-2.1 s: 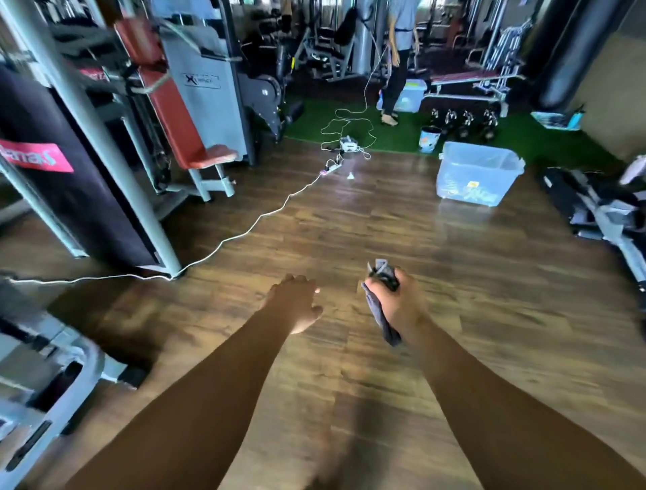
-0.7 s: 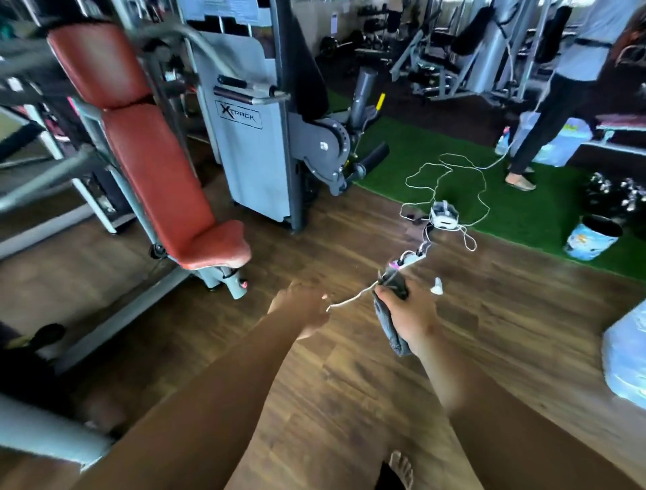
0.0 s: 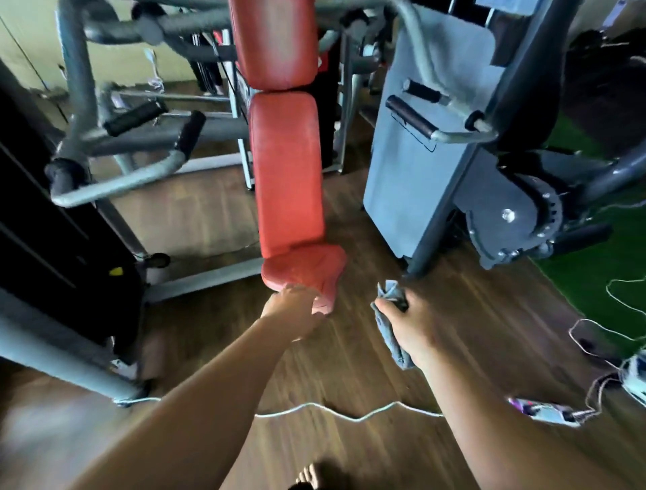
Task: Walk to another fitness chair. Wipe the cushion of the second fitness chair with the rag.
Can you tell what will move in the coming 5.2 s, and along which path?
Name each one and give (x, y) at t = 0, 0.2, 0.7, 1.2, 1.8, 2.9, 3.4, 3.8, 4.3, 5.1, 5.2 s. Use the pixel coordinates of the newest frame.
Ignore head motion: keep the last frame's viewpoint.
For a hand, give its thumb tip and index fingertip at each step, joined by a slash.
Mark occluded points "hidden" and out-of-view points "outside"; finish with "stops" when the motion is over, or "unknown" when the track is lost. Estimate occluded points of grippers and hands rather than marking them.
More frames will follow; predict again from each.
gray rag: (391, 321) (373, 280) (328, 266) (307, 284) (308, 273) (299, 269) (295, 278) (279, 279) (267, 278) (298, 294) (291, 276)
left hand: (321, 315)/(319, 296) (315, 291)/(313, 274) (303, 286)/(298, 281) (292, 279)/(283, 268) (292, 280)/(283, 269) (288, 280)/(277, 269) (277, 281)/(264, 270) (276, 283)/(260, 274) (279, 288)/(259, 278) (289, 294)/(271, 279) (289, 295)/(272, 279)
right hand: (377, 300)/(384, 304) (359, 263)/(365, 271) (318, 265)/(324, 265) (307, 287)/(307, 275) (310, 270)/(310, 262) (303, 271)/(299, 260) (299, 278)/(294, 270) (283, 279)/(277, 270) (269, 276)/(263, 266) (299, 290)/(293, 280) (293, 279)/(290, 269)

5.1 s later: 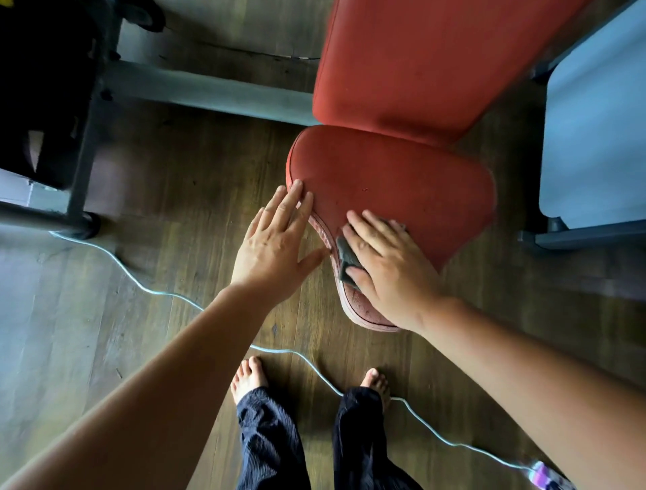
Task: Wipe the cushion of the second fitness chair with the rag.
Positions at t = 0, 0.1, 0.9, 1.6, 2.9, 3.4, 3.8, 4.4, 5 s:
gray rag: (346, 260) (349, 202) (339, 227) (380, 264) (421, 201) (438, 213) (447, 275) (414, 304) (410, 315)
left hand: (326, 248)/(302, 190) (326, 250)/(305, 193) (326, 248)/(305, 194) (351, 243)/(351, 197) (404, 223)/(404, 180) (406, 223)/(410, 187) (433, 259)/(414, 189) stops
right hand: (352, 254)/(350, 217) (352, 217)/(355, 182) (345, 233)/(351, 197) (384, 279)/(401, 243) (419, 208)/(434, 178) (447, 223)/(459, 189) (441, 294)/(461, 265) (437, 301)/(444, 272) (422, 316)/(439, 287)

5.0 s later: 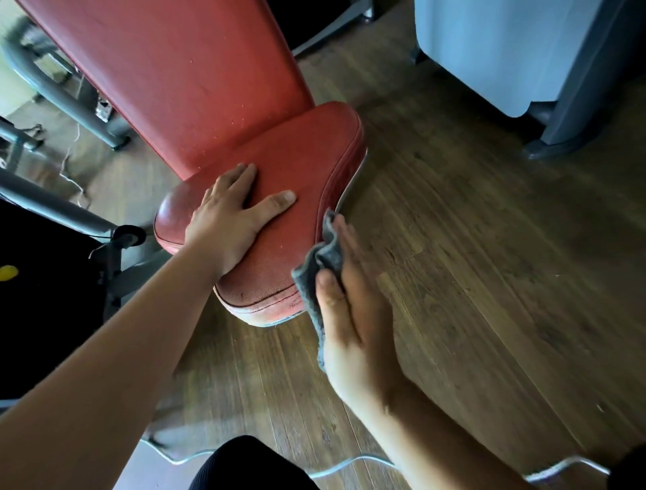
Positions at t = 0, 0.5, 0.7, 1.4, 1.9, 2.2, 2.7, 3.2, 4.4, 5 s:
gray rag: (317, 271) (336, 170) (323, 246) (318, 253) (319, 247) (306, 276) (310, 242) (302, 200) (153, 328) (196, 289)
left hand: (290, 188)/(256, 159) (290, 188)/(257, 158) (290, 189)/(256, 160) (291, 187)/(255, 161) (291, 185)/(256, 159) (290, 184)/(256, 159) (290, 188)/(255, 162) (244, 174)/(272, 169) (119, 324)/(113, 299) (195, 296)/(200, 271)
right hand: (323, 258)/(330, 215) (339, 172)/(358, 142) (320, 242)/(328, 195) (316, 265)/(327, 219) (325, 248)/(328, 209) (312, 269)/(324, 224) (313, 242)/(323, 201) (293, 166)/(298, 154) (236, 249)/(217, 229) (234, 255)/(222, 230)

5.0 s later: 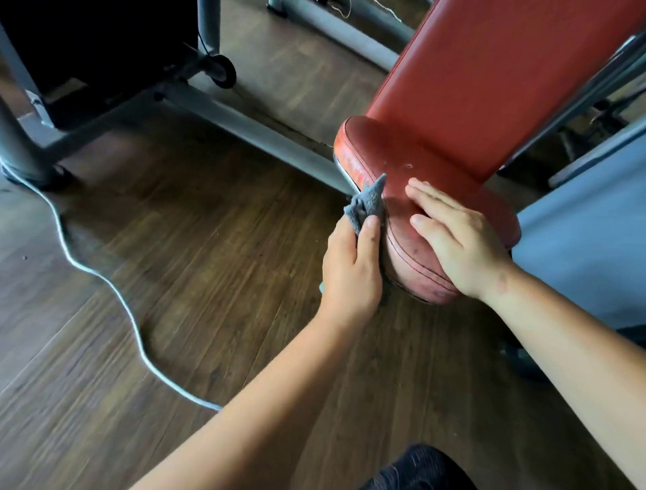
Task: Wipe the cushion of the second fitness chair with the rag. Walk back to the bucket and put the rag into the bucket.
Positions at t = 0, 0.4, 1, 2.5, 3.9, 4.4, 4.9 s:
gray rag: (365, 204) (368, 187) (367, 208) (365, 178) hidden hidden hidden
left hand: (366, 208)/(378, 197) (371, 205)/(378, 189) (370, 216)/(374, 201) (367, 193)/(369, 177) unknown

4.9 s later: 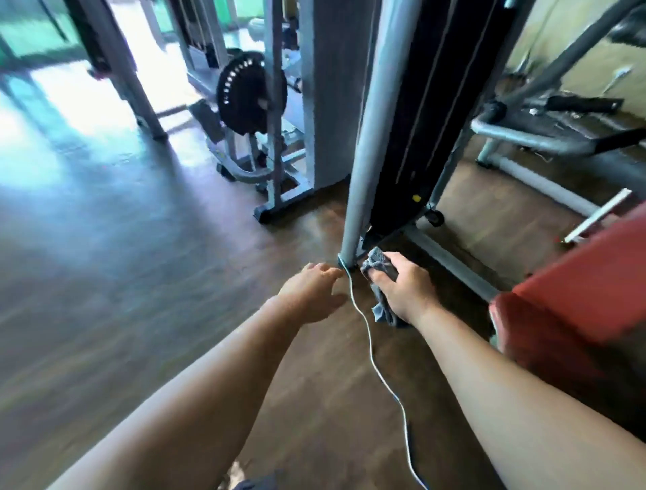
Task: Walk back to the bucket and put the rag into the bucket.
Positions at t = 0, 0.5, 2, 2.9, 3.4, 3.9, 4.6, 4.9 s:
gray rag: (381, 283) (89, 239) outside outside outside outside outside outside
left hand: (348, 296)/(342, 273) (53, 263)/(51, 247) outside outside outside outside outside outside
right hand: (371, 269)/(374, 262) (67, 231)/(71, 213) outside outside outside outside outside outside

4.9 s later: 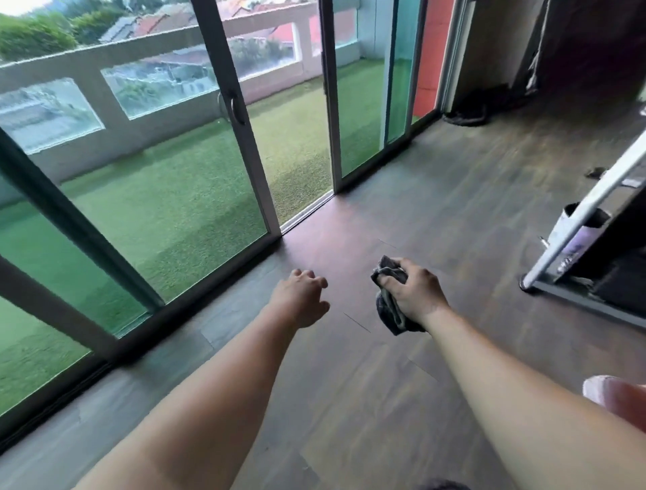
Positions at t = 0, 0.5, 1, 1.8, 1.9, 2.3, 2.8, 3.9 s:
gray rag: (391, 295) (437, 175) (459, 131) (549, 103) (560, 100) (590, 94) (630, 114) (595, 225)
left hand: (330, 299)/(328, 280) (394, 182)/(393, 174) (428, 133)/(432, 129) (529, 99)/(536, 97) (541, 96)/(549, 95) (587, 93)/(598, 92) (633, 108)/(640, 114) (598, 219)/(595, 219)
right hand: (379, 274)/(386, 263) (431, 162)/(436, 160) (460, 118)/(466, 118) (553, 89)/(563, 95) (565, 87)/(577, 92) (602, 81)/(603, 89) outside/(644, 106) (601, 233)/(597, 232)

